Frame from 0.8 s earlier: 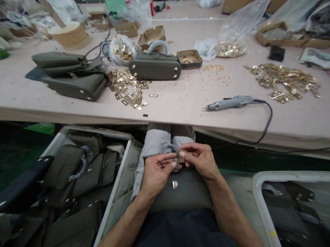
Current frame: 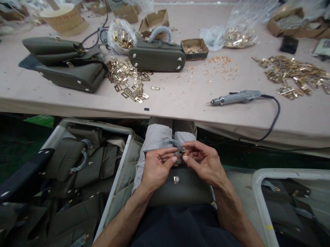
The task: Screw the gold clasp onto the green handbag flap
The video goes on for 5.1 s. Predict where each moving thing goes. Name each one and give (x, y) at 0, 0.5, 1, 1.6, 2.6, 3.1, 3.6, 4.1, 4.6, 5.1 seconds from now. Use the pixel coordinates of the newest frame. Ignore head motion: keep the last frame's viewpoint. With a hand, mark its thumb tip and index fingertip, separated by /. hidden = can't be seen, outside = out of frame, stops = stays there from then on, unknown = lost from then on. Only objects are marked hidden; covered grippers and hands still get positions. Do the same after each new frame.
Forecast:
green handbag: (180, 187) (179, 187) (179, 187) (178, 190) (182, 187) (182, 189) (182, 185) (183, 186) (181, 177) (179, 170)
gold clasp: (179, 154) (177, 156) (176, 154) (176, 158) (177, 147) (178, 147) (180, 146) (180, 145) (178, 145) (177, 146)
left hand: (181, 158)/(179, 150) (179, 159)/(180, 148) (180, 158)/(179, 149) (176, 154)/(177, 149) (182, 148)/(182, 148) (181, 147)/(180, 143) (183, 147)/(181, 145) (187, 148)/(181, 145) (183, 146)/(184, 146) (178, 146)/(181, 153)
right hand: (184, 158)/(183, 152) (178, 154)/(174, 151) (178, 155)/(176, 152) (183, 161)/(174, 158) (176, 142)/(178, 148) (179, 141)/(178, 143) (179, 139)/(180, 144) (181, 137)/(181, 144) (179, 139)/(181, 147) (177, 132)/(182, 143)

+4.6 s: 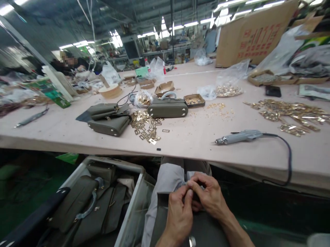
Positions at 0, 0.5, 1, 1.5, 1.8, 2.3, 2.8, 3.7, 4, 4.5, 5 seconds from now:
green handbag: (196, 232) (193, 222) (191, 223) (192, 215) (192, 214) (193, 218) (192, 219) (198, 246) outside stops
slotted gold clasp plate: (166, 130) (166, 130) (166, 130) (164, 131) (164, 130) (171, 126) (189, 178) (192, 182) (193, 185) stops
small black rectangular piece: (159, 149) (159, 149) (153, 154) hidden hidden hidden hidden hidden hidden hidden hidden
left hand: (194, 189)/(196, 189) (189, 189)/(193, 198) (187, 190)/(191, 201) (186, 189)/(190, 199) (185, 190)/(190, 198) (184, 190)/(190, 198) (189, 189)/(193, 191) (196, 187)/(198, 185) (194, 189)/(199, 186) (195, 189)/(199, 185) (195, 190)/(199, 188)
right hand: (190, 181)/(193, 190) (186, 173)/(193, 186) (158, 154)/(154, 152) (164, 135)/(164, 132) (166, 131)/(166, 130) (167, 128)/(166, 128) (192, 181)/(187, 178) (199, 180)/(196, 177) (196, 182)/(193, 180) stops

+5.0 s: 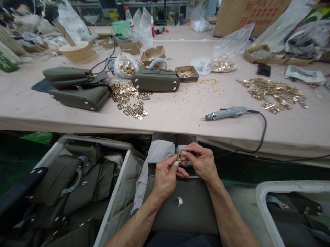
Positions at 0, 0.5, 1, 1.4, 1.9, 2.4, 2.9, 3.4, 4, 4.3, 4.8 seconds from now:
green handbag: (184, 206) (184, 207) (181, 208) (179, 207) (178, 202) (182, 195) (182, 182) (178, 182) (170, 174) (166, 171) (167, 170)
slotted gold clasp plate: (179, 157) (180, 156) (177, 158) (174, 159) (174, 156) (176, 157) (173, 156) (169, 159) (160, 156) (157, 155) (157, 155)
grey electric screwdriver: (226, 113) (226, 113) (226, 113) (226, 113) (226, 113) (226, 113) (225, 113) (236, 110) (181, 97) (176, 97) (173, 97)
left hand: (183, 160)/(186, 159) (183, 160)/(185, 158) (179, 159)/(181, 161) (176, 161)/(179, 163) (179, 163)/(179, 156) (177, 160)/(178, 157) (176, 159)/(176, 160) (170, 160)/(173, 164) (161, 160)/(167, 162) (158, 158)/(165, 159) (158, 158)/(166, 159)
right hand: (183, 152)/(182, 152) (182, 153)/(181, 153) (180, 157)/(176, 152) (178, 161)/(173, 157) (179, 158)/(173, 153) (178, 159)/(172, 153) (225, 106)/(243, 110) (234, 103)/(235, 101) (179, 87)/(183, 89) (172, 87)/(178, 90) (169, 87)/(175, 91)

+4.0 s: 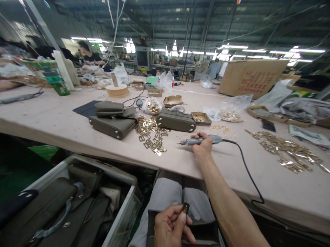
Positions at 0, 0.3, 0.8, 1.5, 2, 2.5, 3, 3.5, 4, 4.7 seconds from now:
green handbag: (196, 237) (192, 231) (191, 229) (193, 231) (194, 231) (194, 233) outside outside outside outside
grey electric screwdriver: (201, 141) (197, 140) (194, 140) (195, 139) (195, 139) (195, 139) (216, 143) (254, 202) (246, 211) (230, 203)
left hand: (187, 212)/(188, 215) (184, 208)/(187, 211) (183, 209)/(186, 210) (184, 209)/(187, 211) (184, 209)/(187, 212) (184, 209)/(187, 211) (189, 207)/(189, 211) (192, 210)/(190, 211) (192, 212)/(191, 213) (194, 215)/(192, 214)
right hand: (200, 132)/(204, 135) (194, 131)/(199, 134) (191, 131)/(197, 135) (192, 130)/(197, 134) (193, 130)/(197, 134) (192, 130)/(196, 134) (212, 136)/(216, 138) (233, 189)/(237, 190) (221, 199)/(227, 198) (203, 202)/(205, 198)

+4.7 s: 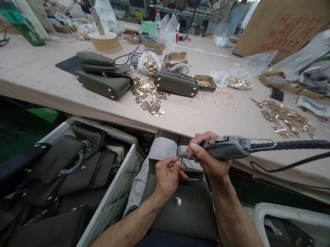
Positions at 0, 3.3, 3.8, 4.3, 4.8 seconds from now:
green handbag: (183, 204) hidden hidden (189, 168) (183, 193)
slotted gold clasp plate: (180, 158) hidden hidden (178, 151) (180, 149)
grey electric screwdriver: (219, 149) (204, 100) (205, 100) (205, 99) (234, 98)
right hand: (194, 147)/(196, 145) (203, 93)/(209, 97) (204, 93)/(210, 97) (204, 92)/(209, 96) (232, 89)/(236, 93)

